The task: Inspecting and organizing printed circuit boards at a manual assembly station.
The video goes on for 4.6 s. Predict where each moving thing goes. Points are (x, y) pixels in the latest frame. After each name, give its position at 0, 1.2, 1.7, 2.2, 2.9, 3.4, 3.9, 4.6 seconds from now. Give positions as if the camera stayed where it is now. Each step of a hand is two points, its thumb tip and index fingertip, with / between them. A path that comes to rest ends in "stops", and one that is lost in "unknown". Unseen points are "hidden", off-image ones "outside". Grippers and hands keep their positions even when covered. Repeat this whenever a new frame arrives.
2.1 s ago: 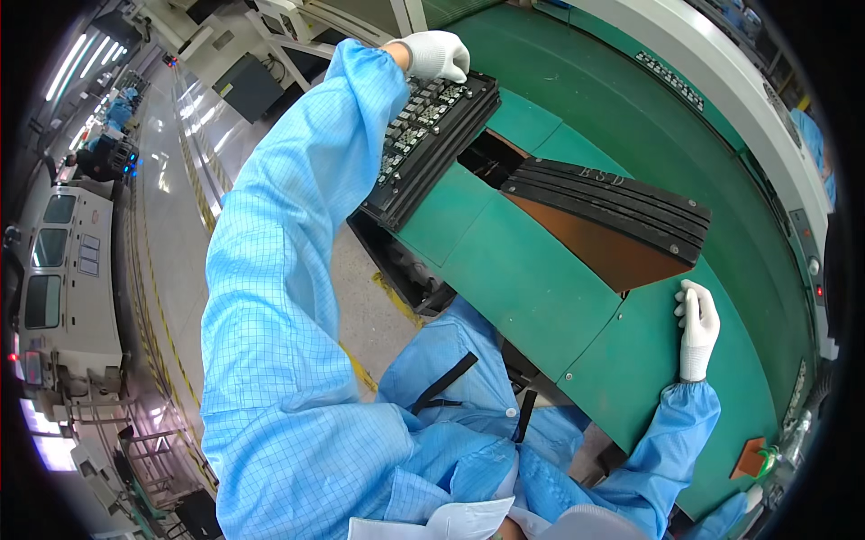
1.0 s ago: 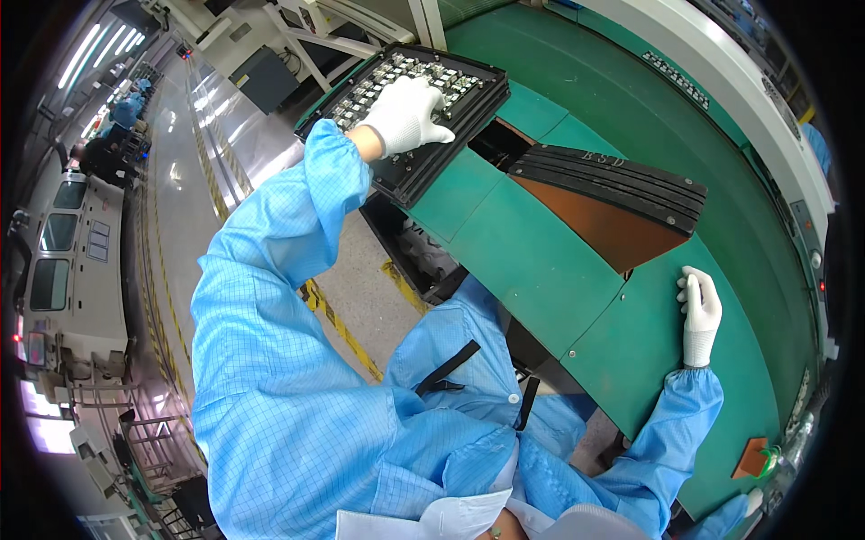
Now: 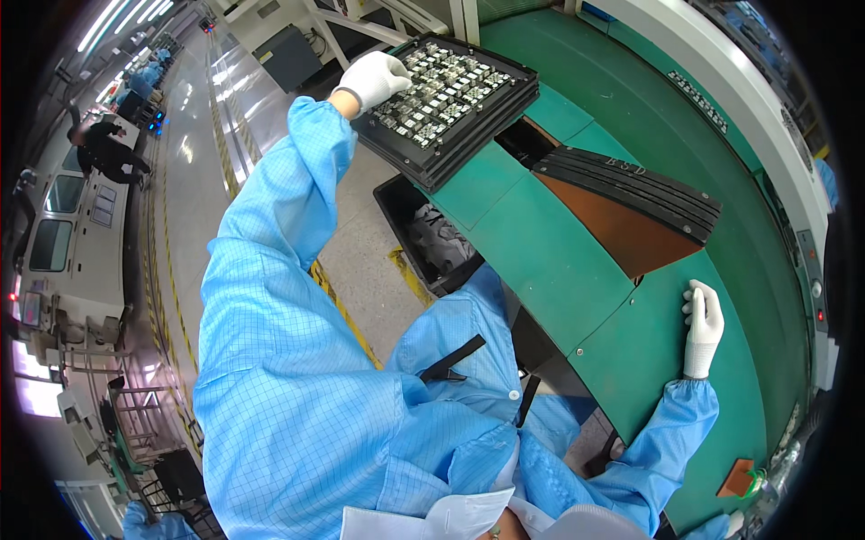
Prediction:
black printed circuit board panel: (439, 92) (447, 89) (437, 83) (448, 130) (419, 95) (557, 81) (649, 120) (665, 135)
left hand: (409, 82)/(404, 80) (419, 93)/(406, 82) (407, 86)/(401, 84) (430, 127)/(419, 121) (333, 69)/(336, 63) (448, 68)/(516, 8) (535, 54)/(535, 37) (609, 65)/(601, 47)
right hand: (698, 291)/(691, 283) (697, 291)/(689, 284) (708, 293)/(701, 283) (557, 192)/(551, 144) (537, 135)/(528, 109) (639, 141)/(631, 131) unknown

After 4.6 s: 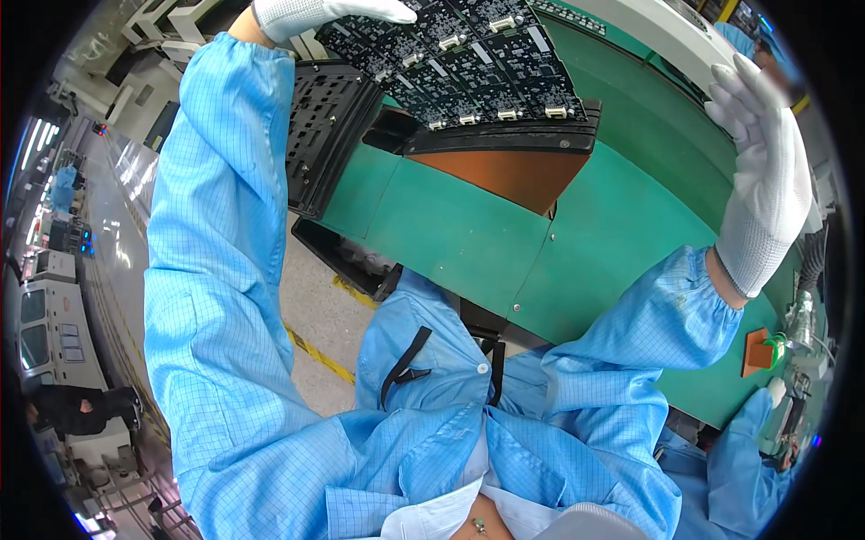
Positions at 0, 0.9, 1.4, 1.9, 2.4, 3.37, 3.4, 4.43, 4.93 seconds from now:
black printed circuit board panel: (459, 61) (467, 58) (463, 65) (491, 65) (514, 64) (522, 60) (521, 63) (435, 89) (394, 40)
left hand: (415, 21)/(406, 7) (431, 24)/(416, 11) (417, 47)/(419, 28) (471, 19)/outside (518, 32)/(542, 11) (476, 33)/outside (481, 55)/outside (291, 67)/(293, 39) (317, 59)/(296, 23)
right hand: (785, 119)/(752, 72) (756, 90)/(719, 50) (739, 81)/(701, 47) (747, 94)/(709, 55) (724, 66)/(689, 39) (588, 27)/(577, 15) (589, 30)/(578, 20) (780, 97)/(660, 14) (633, 50)/(632, 5)

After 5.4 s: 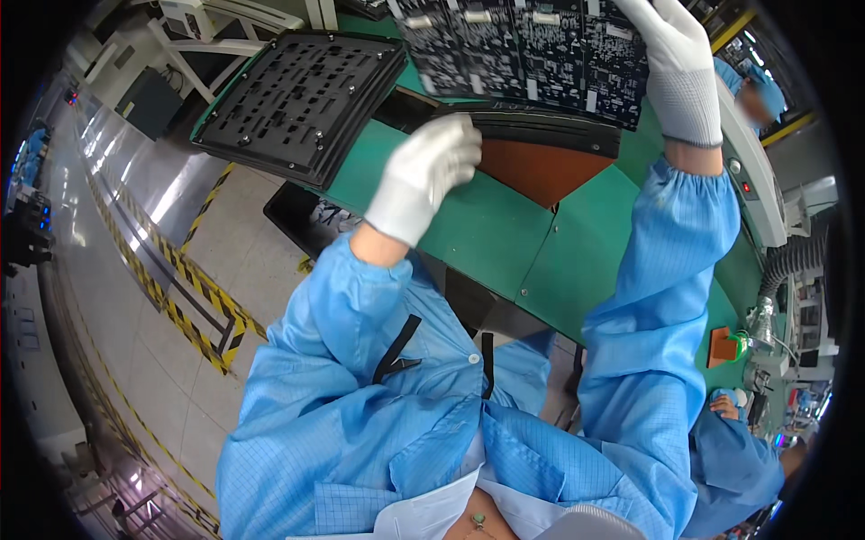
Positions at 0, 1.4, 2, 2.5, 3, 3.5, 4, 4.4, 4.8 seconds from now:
black printed circuit board panel: (524, 51) (518, 59) (501, 59) (515, 233) (683, 213) (698, 241) (691, 268) (682, 259) (698, 245)
left hand: (460, 128)/(475, 125) (479, 209)/(489, 207) (479, 210)/(489, 205) (475, 249)/(487, 217) (650, 245)/(650, 208) (681, 226)/(681, 212) (671, 264)/(686, 248) (669, 261)/(674, 242) (693, 249)/(690, 232)
right hand: (664, 20)/outside (573, 11)/(567, 24) (571, 55)/(568, 51) (604, 276)/(586, 235) (708, 290)/(710, 265) (712, 314)/(720, 296) (714, 284)/(723, 273) (707, 274)/(719, 269) (729, 252)/(736, 256)

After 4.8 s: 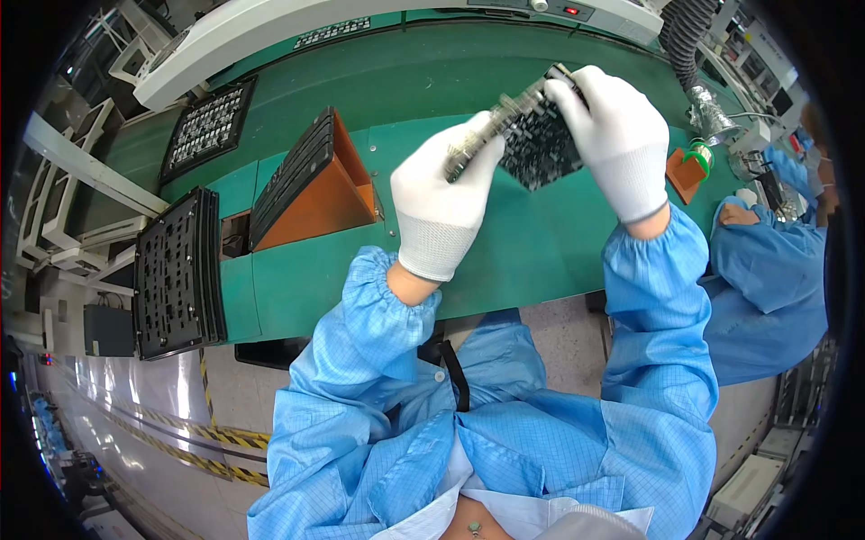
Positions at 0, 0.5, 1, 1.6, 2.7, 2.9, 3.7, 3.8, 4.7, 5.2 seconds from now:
black printed circuit board panel: (489, 135) (459, 190) (469, 193) (457, 130) (492, 63) stops
black circuit board half-panel: (543, 135) (546, 83) (737, 180) stops
left hand: (495, 141)/(483, 127) (439, 161)/(439, 149) (444, 162)/(449, 154) (419, 144)/(444, 142) (427, 156)/(448, 153) (436, 156)/(455, 157) (425, 161)/(440, 164) (424, 162)/(439, 165) (416, 164)/(432, 166) (412, 165)/(426, 169)
right hand: (559, 93)/(575, 87) (605, 84)/(598, 85) (565, 85)/(571, 89) (523, 131)/(505, 134) (447, 142)/(435, 149) (455, 144)/(442, 152) (440, 149)/(429, 157) (438, 149)/(428, 157) (429, 152)/(420, 159) (425, 154)/(415, 160)

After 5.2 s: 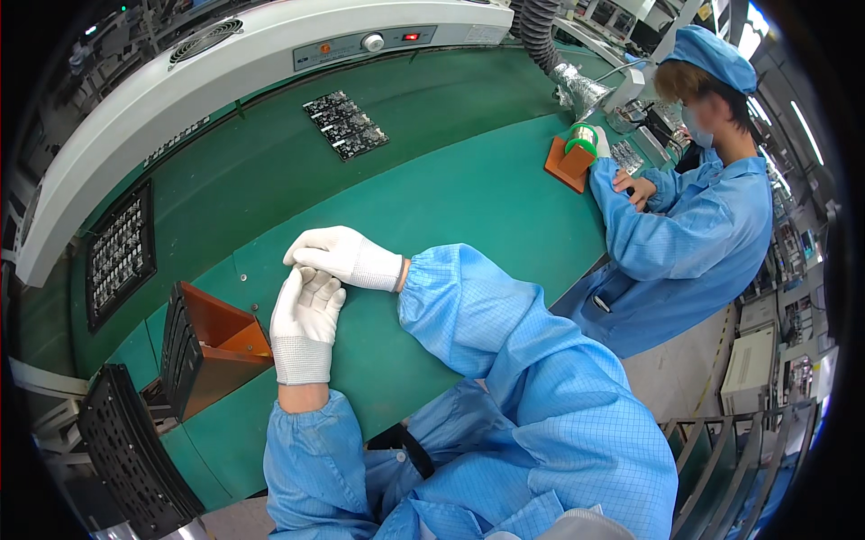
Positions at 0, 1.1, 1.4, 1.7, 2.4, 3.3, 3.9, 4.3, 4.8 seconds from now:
left hand: (291, 274)/(307, 272) (266, 271)/(282, 270) (265, 273)/(281, 271) (263, 279)/(276, 276) (252, 293)/(268, 289) (240, 300)/(255, 297) (233, 304)/(247, 300) (231, 306)/(244, 302) (242, 304)/(259, 292)
right hand: (300, 258)/(293, 265) (276, 256)/(271, 264) unknown

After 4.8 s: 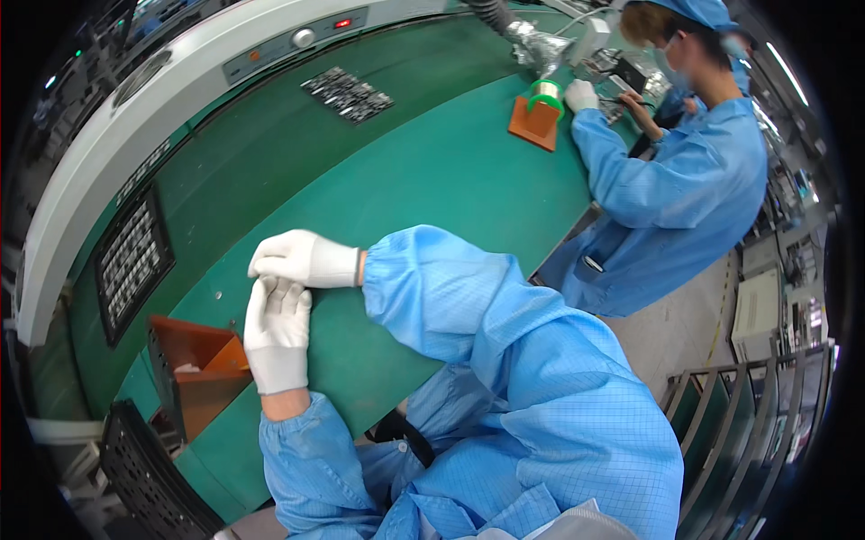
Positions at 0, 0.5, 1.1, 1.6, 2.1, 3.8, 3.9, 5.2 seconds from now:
black carrier tray with circuit board: (132, 261) (132, 261) (135, 239) (146, 230) (153, 220) (140, 495) (142, 494) (157, 481)
left hand: (261, 285)/(277, 271) (309, 316)/(327, 297) (106, 300)/(117, 296) (109, 299)/(119, 295) (109, 286)/(120, 280) (166, 514)/(156, 505) (171, 512)/(162, 505) (213, 489)/(211, 469)
right hand: (270, 264)/(264, 272) (313, 219)/(305, 232) (277, 249)/(271, 263) (282, 247)/(279, 261) (286, 247)/(283, 261) (316, 215)/(310, 224) (314, 218)/(308, 227) (323, 212)/(315, 220)

